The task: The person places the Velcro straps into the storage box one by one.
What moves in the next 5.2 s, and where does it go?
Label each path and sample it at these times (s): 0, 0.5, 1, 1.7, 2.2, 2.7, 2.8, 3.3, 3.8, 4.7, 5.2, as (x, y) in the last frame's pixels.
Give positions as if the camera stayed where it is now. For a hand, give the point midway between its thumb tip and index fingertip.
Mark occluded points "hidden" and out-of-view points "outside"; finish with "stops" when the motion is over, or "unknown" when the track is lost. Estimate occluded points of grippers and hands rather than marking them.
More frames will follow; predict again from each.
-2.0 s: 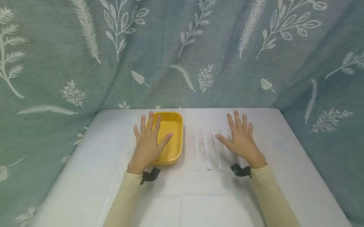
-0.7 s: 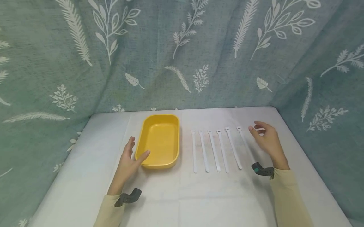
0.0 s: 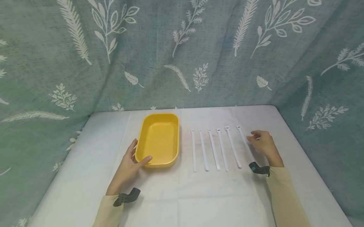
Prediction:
white Velcro strap: (246, 145) (246, 145) (246, 144) (246, 145) (246, 144) (246, 144) (245, 143) (243, 139) (240, 136) (224, 130) (212, 126)
right hand: (242, 135) (241, 140) (240, 144) (240, 145) (240, 144) (240, 142) (240, 141) (239, 138) (235, 136) (220, 128) (207, 126)

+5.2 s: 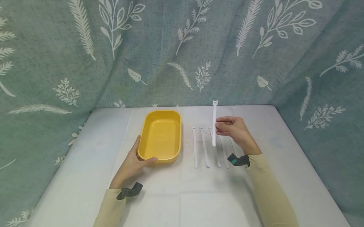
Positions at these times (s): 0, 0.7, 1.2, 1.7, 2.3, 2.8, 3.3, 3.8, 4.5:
white Velcro strap: (214, 124) (200, 121) (187, 121) (176, 122) (166, 125) (160, 128) (157, 131) (156, 133) (154, 136)
right hand: (210, 123) (195, 121) (182, 120) (171, 122) (161, 124) (155, 127) (152, 131) (151, 133) (149, 136)

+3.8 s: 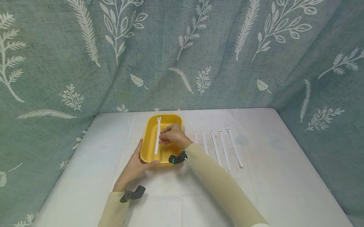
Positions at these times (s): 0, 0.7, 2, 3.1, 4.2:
white Velcro strap: (158, 136) (156, 139) (154, 142) stops
right hand: (153, 135) (151, 139) (150, 142) (150, 142) (155, 128)

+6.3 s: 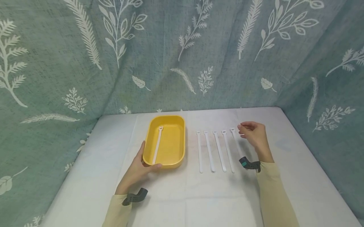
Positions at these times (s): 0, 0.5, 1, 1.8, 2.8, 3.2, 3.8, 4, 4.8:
right hand: (232, 125) (233, 131) (232, 136) (230, 140) (230, 143) stops

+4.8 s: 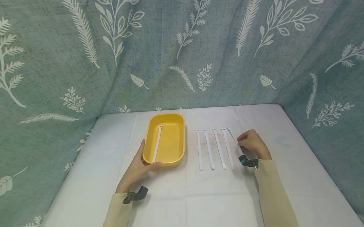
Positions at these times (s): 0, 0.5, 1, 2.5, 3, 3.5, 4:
white Velcro strap: (238, 145) (237, 143) (237, 141) (227, 133) (218, 128) (208, 125) (197, 124)
right hand: (231, 143) (231, 141) (231, 138) (221, 129) (212, 125) (203, 121) (190, 120)

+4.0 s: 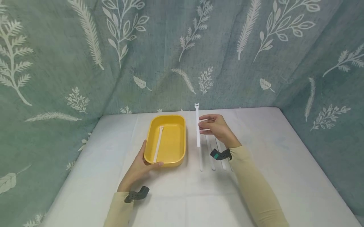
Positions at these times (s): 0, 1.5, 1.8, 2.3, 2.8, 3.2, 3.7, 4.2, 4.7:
white Velcro strap: (198, 125) (171, 129) (167, 132) (166, 135) (164, 137) (164, 138) (164, 141) stops
right hand: (192, 121) (165, 126) (162, 129) (160, 133) (159, 135) (160, 136) (160, 138) (160, 140) (160, 141)

